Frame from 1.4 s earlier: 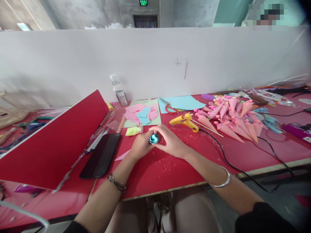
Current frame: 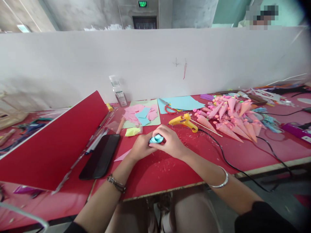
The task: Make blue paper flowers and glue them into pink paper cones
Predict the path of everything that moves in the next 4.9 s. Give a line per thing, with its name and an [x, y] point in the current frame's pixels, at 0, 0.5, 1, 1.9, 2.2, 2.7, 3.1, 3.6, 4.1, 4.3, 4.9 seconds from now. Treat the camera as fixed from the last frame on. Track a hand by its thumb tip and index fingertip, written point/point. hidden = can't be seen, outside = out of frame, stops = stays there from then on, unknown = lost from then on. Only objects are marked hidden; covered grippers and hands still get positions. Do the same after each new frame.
blue paper flower: [156, 138] [160, 134] [160, 131] [160, 131] [156, 130] [157, 132] [158, 133] [159, 133] [159, 133] [159, 132] [162, 131]
left hand: [158, 145]/[157, 142] [160, 143]/[159, 138] [161, 139]/[157, 128] [157, 137]/[160, 129] [153, 133]/[155, 128] [152, 130]/[154, 131] [154, 130]/[156, 131] [154, 130]/[156, 124] [155, 130]/[154, 132] [154, 130]/[154, 132] [154, 137]/[153, 127]
right hand: [151, 145]/[155, 140] [155, 139]/[159, 134] [157, 131]/[159, 130] [157, 132]/[157, 130] [157, 134]/[157, 125] [154, 141]/[150, 130] [155, 140]/[152, 130] [155, 139]/[153, 132] [155, 138]/[154, 131] [155, 138]/[153, 131] [158, 134]/[156, 132]

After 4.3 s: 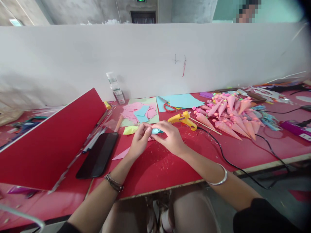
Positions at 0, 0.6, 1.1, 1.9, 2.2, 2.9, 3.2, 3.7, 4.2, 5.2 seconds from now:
blue paper flower: [157, 131] [160, 129] [161, 128] [160, 129] [158, 130] [157, 132] [158, 134] [157, 134] [148, 129] [149, 127]
left hand: [152, 128]/[152, 130] [153, 135]/[151, 125] [154, 138]/[153, 134] [154, 136]/[154, 132] [155, 135]/[152, 135] [154, 137]/[153, 134] [155, 137]/[153, 135] [155, 137]/[153, 137] [157, 134]/[150, 134] [159, 138]/[155, 123]
right hand: [153, 136]/[150, 130] [156, 132]/[154, 130] [157, 130]/[156, 129] [155, 132]/[156, 129] [154, 133]/[154, 130] [155, 135]/[154, 131] [155, 136]/[154, 133] [154, 136]/[153, 135] [152, 139]/[153, 124] [152, 138]/[149, 127]

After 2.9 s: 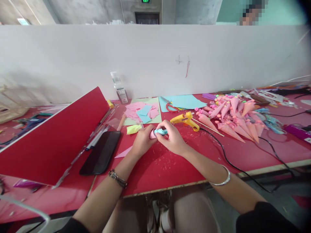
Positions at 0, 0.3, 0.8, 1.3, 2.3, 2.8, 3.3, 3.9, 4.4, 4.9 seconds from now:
blue paper flower: [161, 131] [161, 133] [160, 133] [151, 128] [152, 126] [159, 126] [157, 120] [160, 115] [156, 123] [148, 122]
pink paper cone: [153, 135] [153, 135] [154, 135] [150, 134] [152, 133] [157, 132] [156, 129] [159, 125] [158, 130] [156, 128]
left hand: [157, 136]/[156, 133] [157, 136]/[156, 134] [158, 136]/[155, 136] [160, 134]/[153, 133] [162, 137]/[158, 123] [161, 136]/[161, 131] [163, 139]/[165, 134] [162, 138]/[162, 147] [161, 136]/[162, 138] [150, 130]/[145, 118]
right hand: [158, 134]/[158, 131] [158, 135]/[157, 132] [158, 135]/[157, 134] [155, 138]/[157, 124] [155, 137]/[153, 126] [157, 133]/[160, 127] [157, 132]/[156, 132] [158, 131]/[156, 134] [157, 133]/[157, 133] [158, 134]/[158, 133]

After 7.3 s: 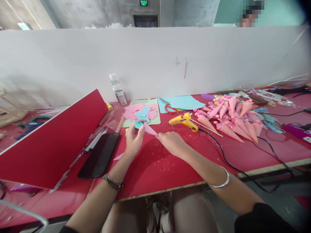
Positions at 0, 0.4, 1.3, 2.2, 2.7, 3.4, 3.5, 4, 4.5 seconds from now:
blue paper flower: [138, 124] [139, 122] [139, 128] [150, 138] [153, 144] [163, 127] [159, 121] [151, 115] [149, 116]
pink paper cone: [150, 130] [149, 131] [148, 132] [152, 144] [155, 149] [159, 132] [158, 129] [153, 125] [151, 126]
left hand: [143, 125]/[145, 123] [142, 125]/[146, 122] [151, 130]/[151, 128] [161, 143]/[162, 143] [161, 146]/[162, 144] [158, 136]/[157, 133] [158, 135]/[157, 133] [155, 132]/[155, 133] [153, 131]/[154, 136]
right hand: [157, 137]/[160, 139] [153, 139]/[159, 149] [153, 140]/[159, 146] [155, 145]/[155, 146] [158, 143]/[156, 146] [157, 137]/[154, 139] [156, 136]/[156, 140] stops

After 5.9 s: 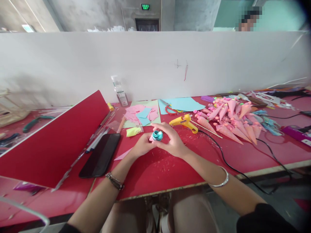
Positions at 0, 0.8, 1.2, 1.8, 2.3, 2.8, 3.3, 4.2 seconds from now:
blue paper flower: [157, 135] [154, 142] [155, 145] [156, 133] [159, 129] [154, 130] [155, 129] [156, 120]
pink paper cone: [152, 138] [153, 144] [155, 148] [157, 140] [157, 137] [156, 137] [155, 136] [156, 130]
right hand: [154, 142]/[151, 124] [151, 150]/[144, 134] [150, 153]/[145, 130] [152, 145]/[156, 141] [156, 136]/[156, 137] [154, 140]/[154, 138] [156, 137]/[154, 133] [158, 131]/[157, 131]

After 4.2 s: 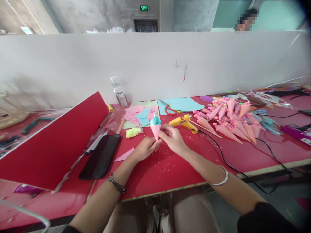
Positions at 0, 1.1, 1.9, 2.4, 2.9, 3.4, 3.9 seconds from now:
blue paper flower: [155, 120] [159, 115] [158, 114] [153, 113] [147, 120] [144, 121] [144, 117]
pink paper cone: [156, 131] [157, 126] [158, 126] [155, 125] [150, 130] [149, 130] [149, 127]
left hand: [161, 141]/[156, 150] [158, 137]/[155, 148] [160, 140]/[156, 152] [159, 138]/[155, 150] [155, 134]/[152, 136] [153, 132]/[151, 133] [157, 134]/[155, 137]
right hand: [158, 132]/[157, 132] [156, 135]/[150, 134] [156, 136]/[157, 139] [157, 134]/[151, 134] [153, 141]/[157, 143] [154, 141]/[156, 147] [155, 139]/[156, 146]

